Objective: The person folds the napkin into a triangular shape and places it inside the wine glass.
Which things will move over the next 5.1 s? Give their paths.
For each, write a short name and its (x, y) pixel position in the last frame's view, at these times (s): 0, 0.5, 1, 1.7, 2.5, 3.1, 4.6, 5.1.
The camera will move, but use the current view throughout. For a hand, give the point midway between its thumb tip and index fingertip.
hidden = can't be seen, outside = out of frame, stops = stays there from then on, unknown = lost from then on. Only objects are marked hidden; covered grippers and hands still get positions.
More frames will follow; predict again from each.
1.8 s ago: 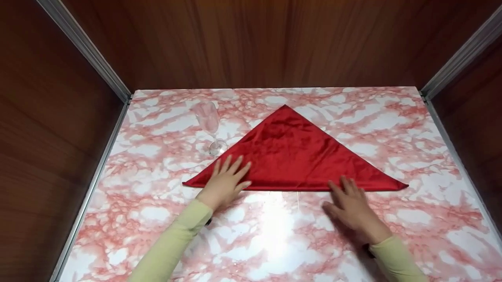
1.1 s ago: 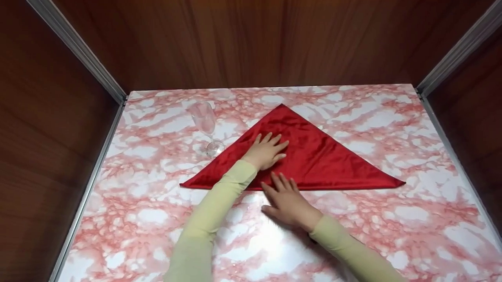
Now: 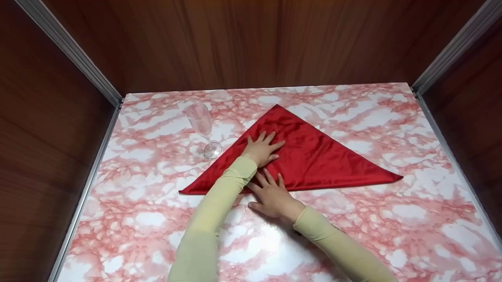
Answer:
right hand: (250, 190) (256, 193) (257, 194) (255, 197) (263, 196) (276, 190) (243, 205) (240, 206)

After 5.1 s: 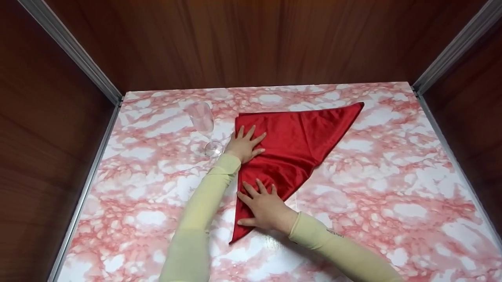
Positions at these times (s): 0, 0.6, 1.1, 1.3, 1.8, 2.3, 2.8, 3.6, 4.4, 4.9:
red satin napkin: (283, 152) (283, 150) (283, 149) (284, 148) (286, 147) (289, 148) (290, 146) (289, 144) (295, 148) (296, 152)
right hand: (241, 205) (246, 205) (254, 209) (260, 209) (277, 202) (293, 199) (288, 203) (274, 200) (293, 200) (311, 192)

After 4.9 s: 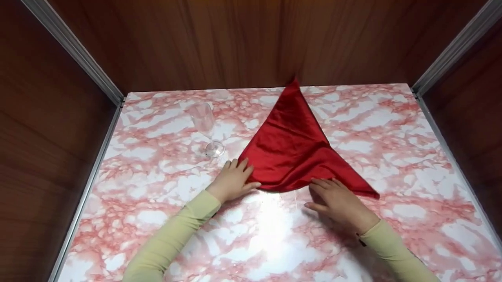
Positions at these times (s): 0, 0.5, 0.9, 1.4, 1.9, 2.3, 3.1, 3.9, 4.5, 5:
left hand: (261, 173) (269, 191) (271, 183) (273, 153) (272, 157) unknown
right hand: (311, 192) (319, 185) (315, 190) (305, 196) (305, 196) (313, 192) (318, 187) (326, 183) (338, 171) (306, 193)

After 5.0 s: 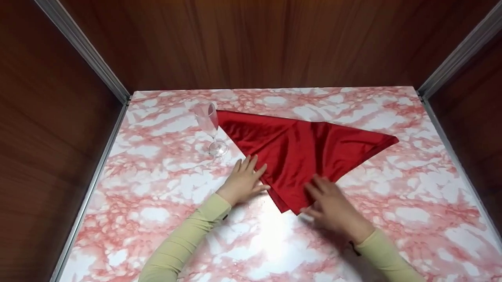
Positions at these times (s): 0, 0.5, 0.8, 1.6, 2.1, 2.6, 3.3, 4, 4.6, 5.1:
red satin napkin: (302, 152) (301, 152) (300, 152) (299, 152) (298, 151) (295, 150) (294, 150) (293, 149) (290, 147) (289, 146)
left hand: (272, 173) (265, 162) unknown
right hand: (308, 194) (273, 211) (275, 210) (287, 209) (279, 210) (299, 186) (351, 148) (348, 145) (343, 139) (342, 136)

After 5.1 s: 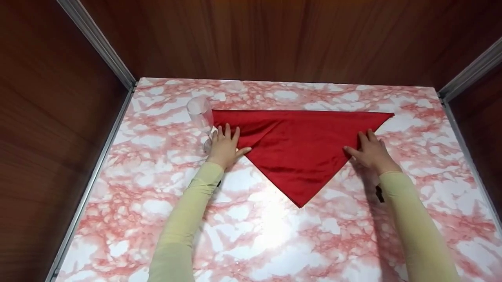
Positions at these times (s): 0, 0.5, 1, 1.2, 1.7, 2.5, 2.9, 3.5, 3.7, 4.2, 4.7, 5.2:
right hand: (355, 137) (356, 136) (347, 146) (338, 153) unknown

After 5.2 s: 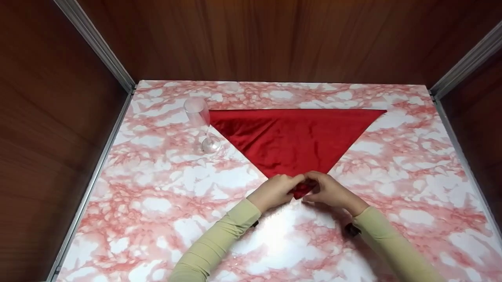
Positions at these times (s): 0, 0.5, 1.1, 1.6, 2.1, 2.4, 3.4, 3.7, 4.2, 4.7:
left hand: (300, 186) (298, 181) (298, 181) (295, 178) (296, 180) (298, 178) (299, 176) (299, 175) (300, 170) (297, 166)
right hand: (304, 188) (302, 183) (305, 179) (306, 183) (305, 179) (305, 179) (305, 177) (304, 175) (306, 171) (305, 170)

